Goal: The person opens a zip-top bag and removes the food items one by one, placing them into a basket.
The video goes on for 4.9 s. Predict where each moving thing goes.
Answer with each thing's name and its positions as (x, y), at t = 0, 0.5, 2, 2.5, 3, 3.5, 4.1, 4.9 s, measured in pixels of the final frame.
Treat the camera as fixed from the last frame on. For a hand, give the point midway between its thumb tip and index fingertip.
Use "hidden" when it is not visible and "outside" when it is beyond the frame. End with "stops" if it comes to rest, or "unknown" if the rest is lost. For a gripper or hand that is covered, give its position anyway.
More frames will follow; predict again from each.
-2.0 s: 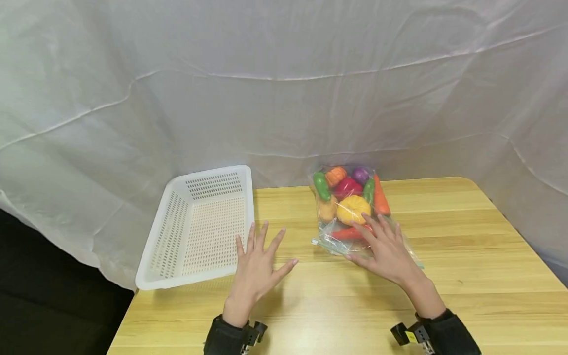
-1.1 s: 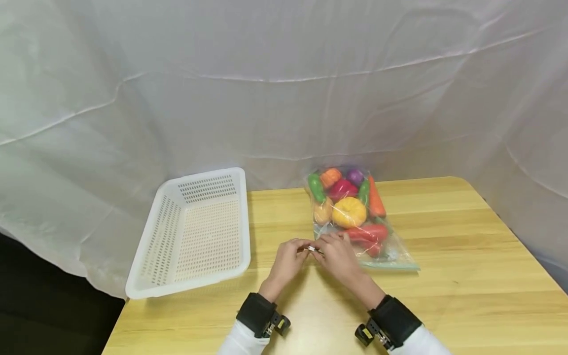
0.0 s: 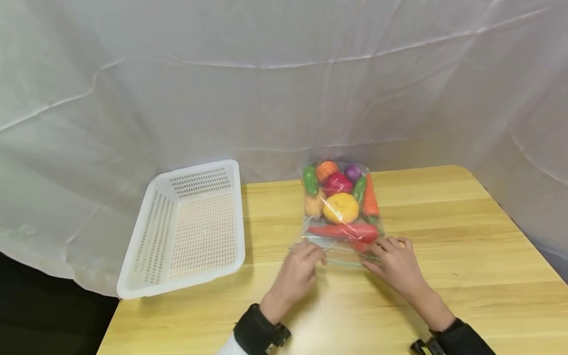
red chili pepper: (344, 231) (328, 229) (295, 298) (198, 256) (213, 256) (199, 266) stops
red chili pepper: (358, 244) (358, 244) (358, 244) (358, 244) (358, 244) (358, 244) (345, 238) (340, 286)
left hand: (312, 259) (366, 239) (319, 335) (229, 255) (229, 251) (331, 264) (342, 244) (346, 306)
right hand: (366, 257) (363, 243) (366, 249) (365, 249) (366, 249) (365, 249) (364, 247) (367, 244)

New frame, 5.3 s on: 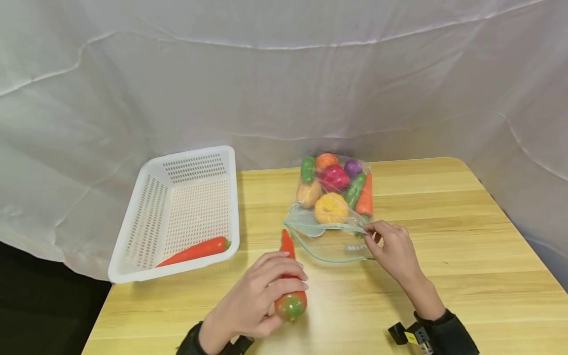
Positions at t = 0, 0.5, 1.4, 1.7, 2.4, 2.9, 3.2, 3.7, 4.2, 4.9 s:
red chili pepper: (289, 280) (229, 246) (200, 249) stops
small yellow pumpkin: (331, 209) (331, 209) (331, 209) (331, 209) (331, 209) (338, 209) (340, 223) (336, 251) (309, 277) (222, 238)
left hand: (297, 298) (246, 255) (208, 243) (203, 248) (335, 237) (339, 215) (342, 229) (338, 258) (312, 290) (228, 246)

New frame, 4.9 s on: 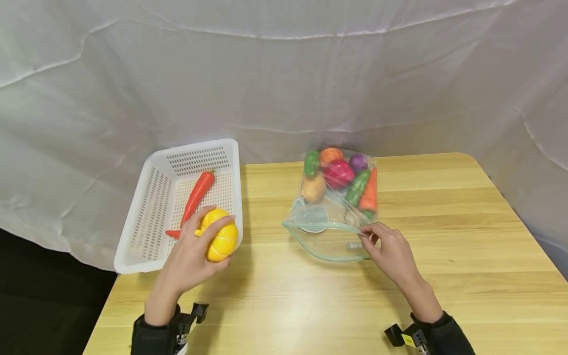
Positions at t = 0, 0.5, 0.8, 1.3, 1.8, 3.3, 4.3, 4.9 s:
small yellow pumpkin: (218, 235) (209, 223) (210, 225) (209, 223) (206, 216) stops
tan potato: (313, 187) (313, 187) (313, 187) (313, 187) (313, 187) (312, 193) (322, 256) (271, 255)
left hand: (229, 240) (219, 226) (219, 226) (219, 226) (214, 223) (320, 195) (326, 268) (280, 267)

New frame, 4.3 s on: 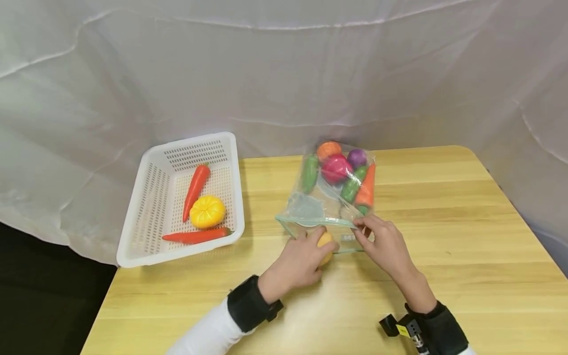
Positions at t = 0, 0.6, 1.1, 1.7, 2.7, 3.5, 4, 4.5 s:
tan potato: (322, 247) (272, 246) (216, 215) (214, 212) (218, 213) (218, 218) stops
left hand: (326, 258) (281, 257) (223, 223) (221, 218) (224, 221) (216, 220) (213, 219) (218, 226)

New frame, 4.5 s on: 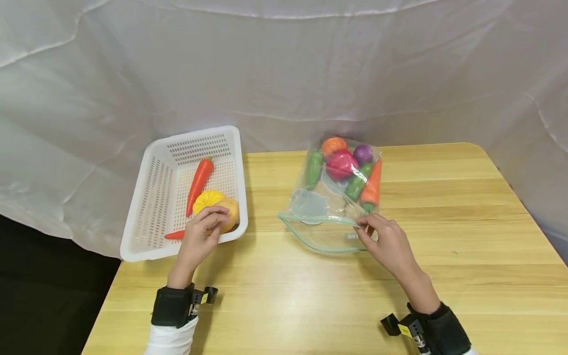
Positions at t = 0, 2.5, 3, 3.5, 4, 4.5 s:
green pepper: (313, 170) hidden (320, 192) (315, 215) (307, 251) (266, 246)
right hand: (355, 228) (344, 233) (346, 234) stops

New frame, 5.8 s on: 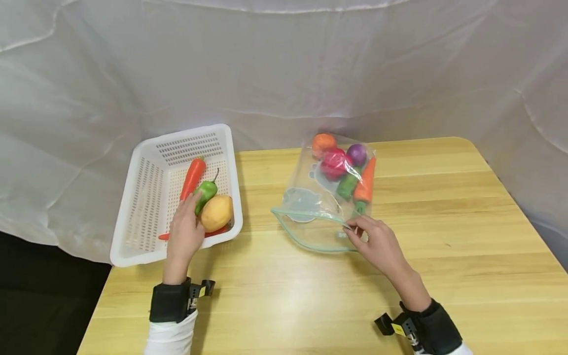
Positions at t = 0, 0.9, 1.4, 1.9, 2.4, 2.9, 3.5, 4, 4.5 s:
green pepper: (348, 184) (348, 184) (344, 198) (327, 224) (304, 257) (214, 212) (191, 214) (186, 216) (189, 220)
left hand: (194, 205) (347, 198) (341, 197) (333, 221) (311, 251) (220, 211) (191, 210) (200, 213) (264, 219)

